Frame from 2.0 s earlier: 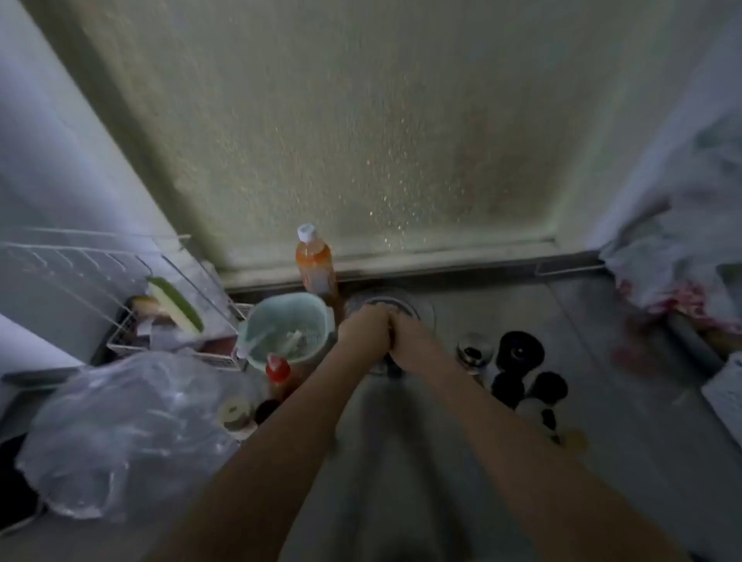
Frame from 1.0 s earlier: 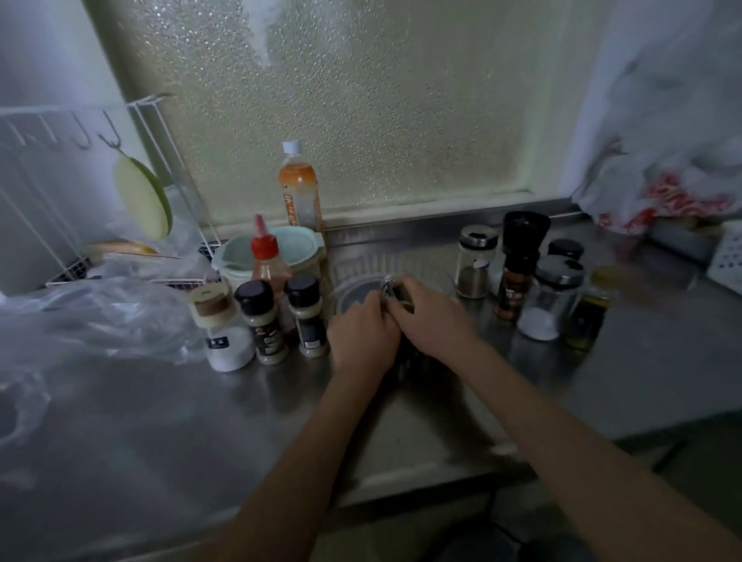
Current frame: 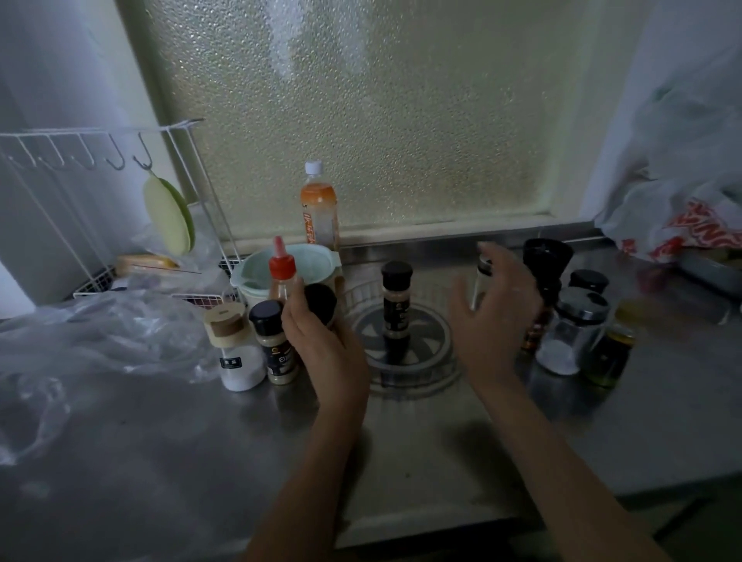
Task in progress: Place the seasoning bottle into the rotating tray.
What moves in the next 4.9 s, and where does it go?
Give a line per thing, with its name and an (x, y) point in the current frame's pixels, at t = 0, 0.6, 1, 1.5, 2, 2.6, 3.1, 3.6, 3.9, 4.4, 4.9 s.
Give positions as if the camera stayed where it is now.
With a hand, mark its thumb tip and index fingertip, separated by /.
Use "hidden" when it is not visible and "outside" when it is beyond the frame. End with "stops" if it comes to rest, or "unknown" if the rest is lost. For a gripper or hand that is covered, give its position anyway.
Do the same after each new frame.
black-capped spice bottle with black label: (321, 313) (387, 311) (375, 269) stops
black-capped spice bottle with pale powder: (275, 342) (275, 342) (274, 325) (297, 308) (357, 305) (368, 308) (368, 308) (368, 308) (368, 308) hidden hidden
steel-lidded glass shaker of white seasoning: (570, 331) (570, 331) (547, 319) (488, 303) (408, 332) stops
small yellow-capped dark bottle: (612, 345) (612, 345) (612, 345) (612, 345) (612, 345) (577, 310) (460, 309) (449, 329) stops
beige-lidded jar of white seasoning: (235, 346) (235, 346) (235, 346) (235, 346) (235, 346) (235, 346) (229, 336) (311, 309) (356, 307) (364, 325) (360, 311)
black-capped bottle of red spice: (538, 322) (538, 322) (538, 322) (538, 322) (538, 322) (538, 322) (538, 322) (538, 322) (538, 322) (538, 322) (515, 296)
left hand: (334, 318)/(295, 276) (391, 314)/(359, 269) (303, 319)/(260, 302) (322, 303)/(293, 271) (362, 309)/(352, 268) (298, 315)/(266, 293) (257, 330)/(206, 330) (342, 303)/(306, 288) (377, 307)/(355, 287) (367, 321)/(346, 290) (323, 312)/(292, 309)
right hand: (458, 273)/(484, 245) (536, 303)/(590, 279) (520, 309)/(585, 292) (467, 305)/(519, 268) (482, 304)/(506, 271) (552, 299)/(600, 283) (455, 310)/(457, 298) (472, 311)/(459, 319) (476, 311)/(461, 321) (481, 308)/(474, 304) (497, 300)/(540, 293)

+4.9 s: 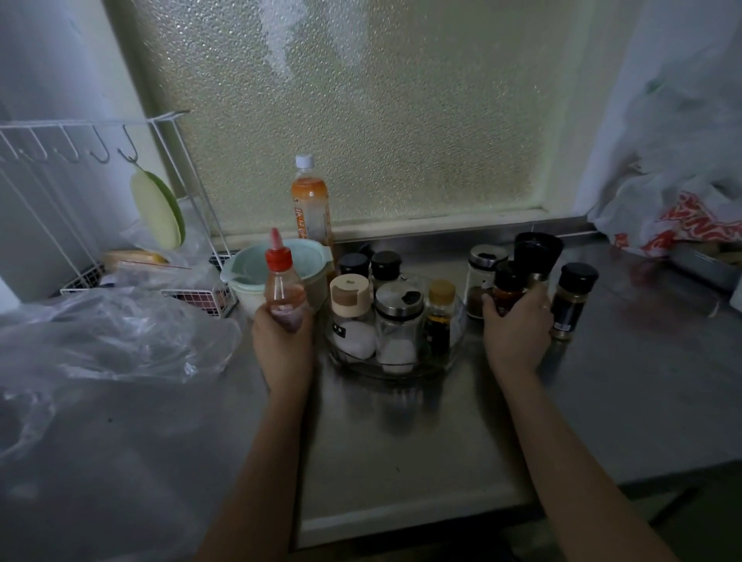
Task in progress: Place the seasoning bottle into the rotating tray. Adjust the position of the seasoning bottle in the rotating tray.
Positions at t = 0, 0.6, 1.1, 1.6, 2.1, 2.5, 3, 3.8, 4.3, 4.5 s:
black-capped spice bottle with pale powder: hidden hidden hidden (366, 245) (373, 246) (378, 246) (385, 247) (403, 259) stops
red-nozzle sauce squeeze bottle: (285, 292) (317, 259) (326, 254) (332, 264) (334, 263) (334, 264) (429, 250) stops
black-capped bottle of red spice: (506, 290) (445, 277) (417, 268) stops
steel-lidded glass shaker of brown pepper: (483, 279) (483, 279) (483, 279) (483, 279) (483, 279) (483, 279) (483, 279) (475, 290) (459, 256) (432, 285)
left hand: (313, 306)/(283, 305) (336, 289)/(325, 272) (337, 294)/(334, 267) (337, 303)/(344, 281) (345, 312)/(352, 282) (341, 323)/(344, 285) (322, 311)/(327, 324) (327, 315)/(334, 312) (317, 304)/(321, 302) (320, 283)/(320, 275)
right hand: (489, 294)/(532, 286) (436, 304)/(442, 277) (409, 263)/(393, 260) (414, 281)/(402, 271) (414, 279)/(400, 260) (414, 290)/(408, 296) (409, 286)/(389, 273) (452, 274)/(474, 258) (444, 231)/(458, 217) (406, 259)/(425, 243)

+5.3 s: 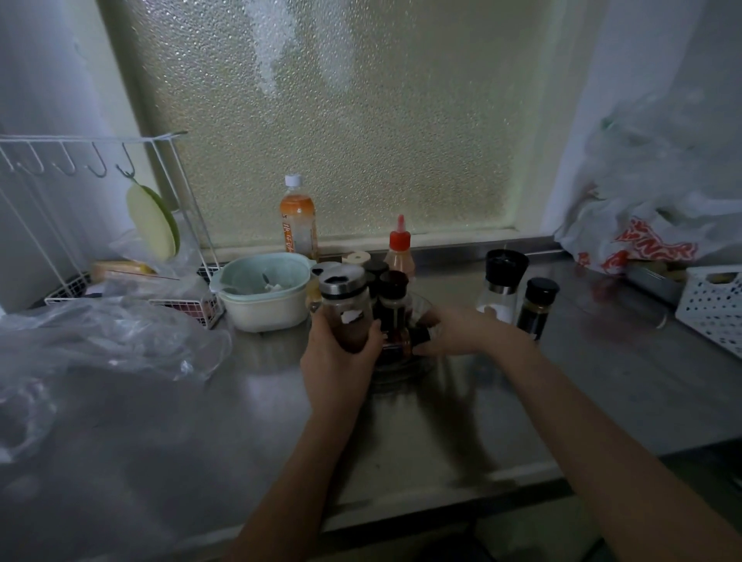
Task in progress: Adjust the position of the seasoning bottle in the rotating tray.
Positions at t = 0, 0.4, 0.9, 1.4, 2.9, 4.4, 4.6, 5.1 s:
black-capped spice bottle with pale powder: (393, 301) (393, 301) (393, 301) (378, 315) (385, 299) stops
small yellow-capped dark bottle: (314, 294) (314, 294) (314, 294) (314, 294) (314, 294) (322, 303) (315, 308) (282, 314)
black-capped bottle of red spice: (400, 342) (400, 317) (354, 317) (306, 316) (361, 318) (365, 324) stops
steel-lidded glass shaker of brown pepper: (347, 306) (364, 311) (354, 313) (425, 314) (410, 296) stops
black-capped bottle of brown spice: (534, 311) (534, 311) (534, 311) (534, 311) (536, 308) (401, 324) stops
black-topped glass salt grinder: (501, 286) (501, 286) (501, 286) (501, 286) (501, 286) (508, 286) (499, 290) (353, 297)
left hand: (376, 322)/(344, 308) (395, 333)/(361, 313) (389, 330)/(358, 307) (401, 343)/(382, 320) (374, 339)/(344, 292) (338, 320)/(333, 316) (332, 316)/(327, 316) (313, 311)/(304, 313)
right hand: (415, 348)/(421, 334) (388, 328)/(393, 304) (394, 332)/(365, 299) (415, 317)/(440, 291) (527, 299)/(577, 274) (486, 263)/(526, 258) (487, 258)/(518, 251) (332, 285)/(369, 254)

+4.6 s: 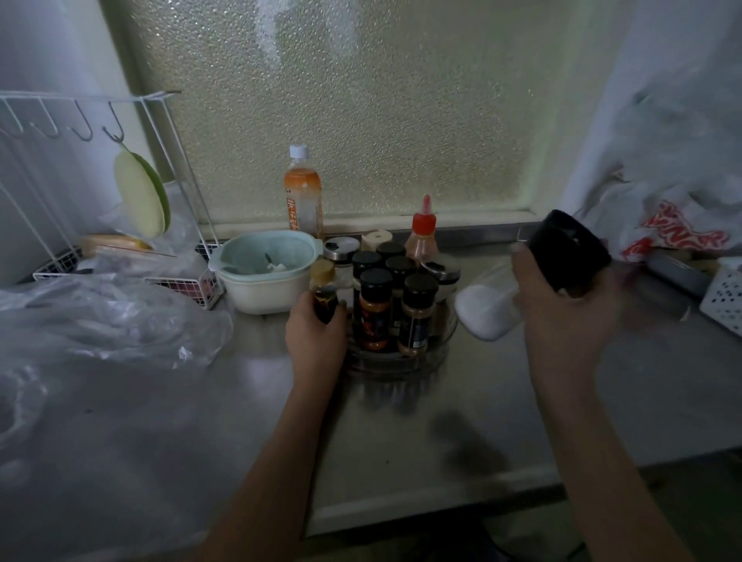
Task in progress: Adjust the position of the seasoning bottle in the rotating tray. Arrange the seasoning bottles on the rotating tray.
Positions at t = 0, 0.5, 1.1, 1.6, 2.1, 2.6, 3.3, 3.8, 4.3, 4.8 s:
small yellow-capped dark bottle: (323, 292) (290, 298) (290, 294) (316, 294) (307, 298) (372, 311) (345, 308) (260, 321) (319, 337) (299, 340)
steel-lidded glass shaker of brown pepper: (439, 285) (439, 285) (439, 285) (439, 285) (410, 245) (403, 240) (473, 282) (372, 322) hidden hidden
black-topped glass salt grinder: (531, 278) (369, 282) (340, 275) (372, 295) (408, 308) (408, 308) (373, 295) (294, 300) (347, 306) (344, 294)
left hand: (340, 300)/(334, 300) (321, 295)/(310, 296) (313, 294)/(306, 302) (337, 298)/(334, 297) (329, 305)/(322, 304) (403, 314)/(371, 311) (396, 293)/(347, 279) (321, 296)/(267, 282) (383, 326)/(347, 316) (348, 339)/(328, 326)
right hand: (520, 242)/(553, 235) (344, 267)/(385, 234) (314, 275)/(364, 241) (352, 284)/(376, 264) (410, 249)/(415, 234) (404, 249)/(406, 223) (473, 263)/(501, 247) (355, 309)/(382, 269) (351, 313)/(348, 287) (316, 309)/(350, 267)

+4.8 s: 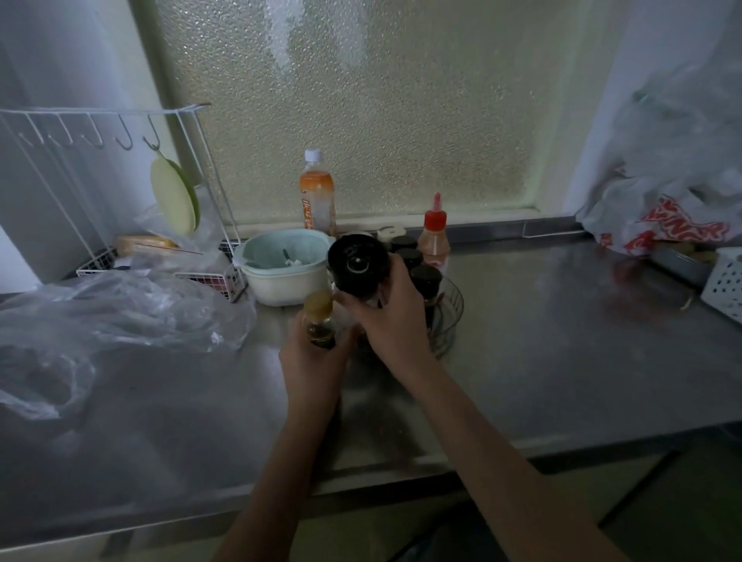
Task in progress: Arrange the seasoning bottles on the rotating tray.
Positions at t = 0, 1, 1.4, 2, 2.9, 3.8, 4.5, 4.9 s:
black-capped spice bottle with pale powder: (446, 306) (446, 306) (446, 306) (446, 306) (442, 287) (427, 301) (428, 297) (429, 294)
small yellow-capped dark bottle: (320, 320) (341, 300) (325, 297) (331, 297) (358, 306) (380, 304) (365, 280) (369, 289)
red-nozzle sauce squeeze bottle: (434, 242) (434, 242) (434, 242) (446, 256) stops
black-topped glass salt grinder: (358, 282) (348, 260) stops
left hand: (362, 322)/(343, 312) (367, 304)/(343, 307) (349, 304)/(326, 304) (346, 299)/(332, 309) (360, 307)/(349, 307) (382, 309)/(369, 318) (389, 273)/(359, 282) (384, 304)/(354, 280)
right hand: (334, 294)/(363, 258) (509, 277)/(528, 256) (437, 276)/(470, 256) (428, 274)/(455, 254) (434, 284)/(452, 259) (416, 321)/(444, 294) (422, 316)/(444, 318) (426, 319)/(446, 317)

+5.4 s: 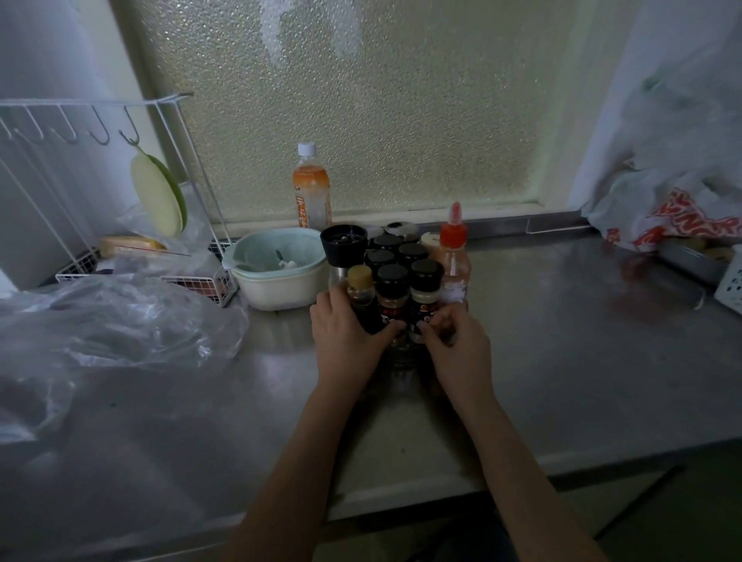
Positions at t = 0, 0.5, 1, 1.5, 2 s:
clear round rotating tray: (397, 327) (397, 327) (398, 327) (398, 320) (393, 287)
left hand: (400, 323)/(350, 290) (394, 329)/(354, 285) (361, 324)/(354, 326) (386, 332)/(376, 340) (400, 306)/(379, 306)
right hand: (423, 325)/(431, 327) (419, 330)/(424, 334) (425, 331)/(427, 334) (408, 343)/(421, 343) (408, 303)/(420, 301)

